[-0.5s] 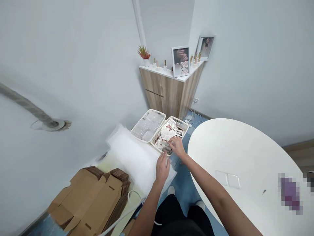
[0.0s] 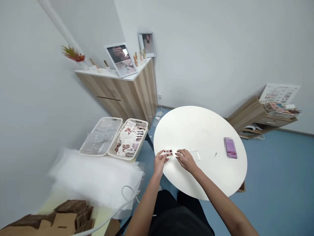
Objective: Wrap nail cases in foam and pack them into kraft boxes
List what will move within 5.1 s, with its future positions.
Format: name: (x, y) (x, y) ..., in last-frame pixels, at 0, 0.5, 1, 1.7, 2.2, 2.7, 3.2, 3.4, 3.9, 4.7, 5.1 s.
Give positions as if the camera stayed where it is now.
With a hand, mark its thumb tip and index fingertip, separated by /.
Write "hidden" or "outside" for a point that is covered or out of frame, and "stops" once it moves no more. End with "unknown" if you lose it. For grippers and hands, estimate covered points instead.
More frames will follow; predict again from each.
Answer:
clear plastic nail case: (193, 156) (190, 156) (189, 156) (187, 156) (185, 159) (186, 156) (193, 139) (194, 140) (196, 142) stops
card of dark red press-on nails: (168, 153) (184, 158) (186, 156) (185, 156) (186, 158) (187, 156) (193, 139) (194, 140) (196, 142) stops
left hand: (167, 153)/(164, 150) (183, 158)/(179, 153) (184, 158)/(180, 153) (184, 160)/(180, 151) (183, 167)/(186, 157) (187, 171)/(183, 156) (188, 174)/(181, 156) (190, 175)/(181, 157) (176, 168)/(175, 163) (123, 199)/(111, 189) (114, 199)/(115, 192)
right hand: (178, 156)/(174, 155) (203, 159)/(200, 155) (201, 159)/(199, 155) (198, 156)/(196, 153) (190, 165)/(186, 158) (190, 162)/(187, 154) (195, 143)/(195, 139) (195, 143)/(196, 139) (175, 148)/(175, 142) (125, 193)/(115, 187) (121, 186)/(122, 188)

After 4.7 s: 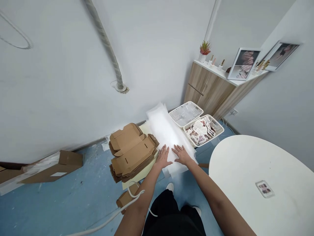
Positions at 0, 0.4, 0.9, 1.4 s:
left hand: (171, 161)/(169, 147) (169, 155)/(171, 152) (169, 150)/(171, 151) (175, 155)/(175, 150)
right hand: (175, 159)/(172, 149) (178, 152)/(176, 154) (178, 153)/(176, 150) (182, 150)/(178, 149)

